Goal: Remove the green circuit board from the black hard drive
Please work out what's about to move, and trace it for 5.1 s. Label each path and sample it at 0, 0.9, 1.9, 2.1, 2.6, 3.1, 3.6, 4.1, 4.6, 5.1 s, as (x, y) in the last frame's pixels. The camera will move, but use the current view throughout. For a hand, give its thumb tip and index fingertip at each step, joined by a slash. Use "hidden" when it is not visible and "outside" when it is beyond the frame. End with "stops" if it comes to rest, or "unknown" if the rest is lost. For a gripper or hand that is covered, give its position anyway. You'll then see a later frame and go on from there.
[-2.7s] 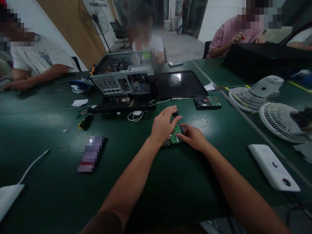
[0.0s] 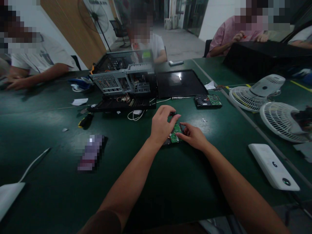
left hand: (178, 114)/(176, 111) (176, 114)/(181, 112) (177, 114)/(181, 112) (180, 116)/(182, 112) (180, 116)/(183, 113) (180, 115)/(183, 113) (179, 115)/(182, 112) (179, 115)/(182, 112) (179, 117)/(180, 112) (178, 116)/(179, 111)
right hand: (177, 134)/(179, 124) (177, 134)/(179, 124) (178, 134)/(179, 124) (177, 134)/(179, 124) (177, 133)/(179, 124) (178, 133)/(180, 124) (178, 133)/(180, 124) (209, 121)/(209, 119) (208, 121)/(208, 121) (191, 125)/(191, 126)

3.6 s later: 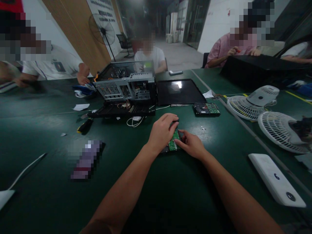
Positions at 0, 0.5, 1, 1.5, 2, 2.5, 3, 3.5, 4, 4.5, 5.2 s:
black hard drive with green circuit board: (171, 142) (172, 143) (172, 143) (172, 143) (171, 143) (169, 144) (168, 142) (168, 141) (166, 141) (175, 145) (178, 148)
dark-handled screwdriver: (175, 123) (174, 123) (174, 122) (173, 122) (172, 121) (169, 119) (158, 132) (156, 140) (155, 146) (158, 153) (160, 152)
left hand: (177, 122)/(180, 120) (177, 123)/(179, 120) (176, 124)/(177, 120) (176, 124)/(176, 119) (176, 124)/(177, 120) (173, 120)/(175, 115) (166, 128)/(165, 127) (166, 134)/(164, 136) (166, 139)/(164, 140) (169, 151)/(168, 152) (173, 150)/(174, 147)
right hand: (176, 140)/(178, 131) (207, 129)/(207, 127) (206, 129)/(207, 129) (189, 133)/(189, 133) (180, 142)/(180, 142) (183, 137)/(182, 135) (179, 152)/(179, 137) (182, 144)/(182, 134) (183, 140)/(183, 129) (181, 135)/(183, 129) (178, 139)/(178, 130)

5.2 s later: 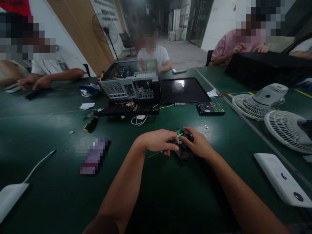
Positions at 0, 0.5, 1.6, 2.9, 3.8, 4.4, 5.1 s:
black hard drive with green circuit board: (184, 146) (178, 142) (178, 140) stops
dark-handled screwdriver: (166, 150) (171, 117) (170, 119) (169, 118) (168, 117) (170, 118) (171, 119)
left hand: (179, 147)/(179, 145) (175, 119)/(175, 113) (175, 121)/(176, 116) (175, 116)/(177, 111) (175, 116)/(170, 112) (174, 115)/(176, 111) (173, 115)/(176, 112)
right hand: (182, 137)/(182, 128) (178, 160)/(176, 137) (181, 154)/(175, 135) (180, 149)/(173, 136) stops

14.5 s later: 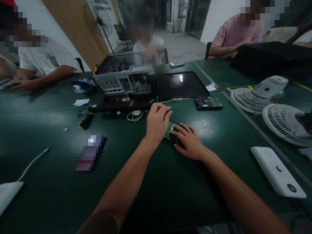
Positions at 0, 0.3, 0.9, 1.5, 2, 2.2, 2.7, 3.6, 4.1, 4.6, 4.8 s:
left hand: (170, 111)/(172, 109) (172, 113)/(171, 109) (169, 112)/(169, 108) (173, 113)/(172, 110) (169, 111)/(172, 107) (168, 111)/(173, 105) (174, 114)/(171, 110) (171, 113)/(173, 110) (174, 114)/(173, 110) stops

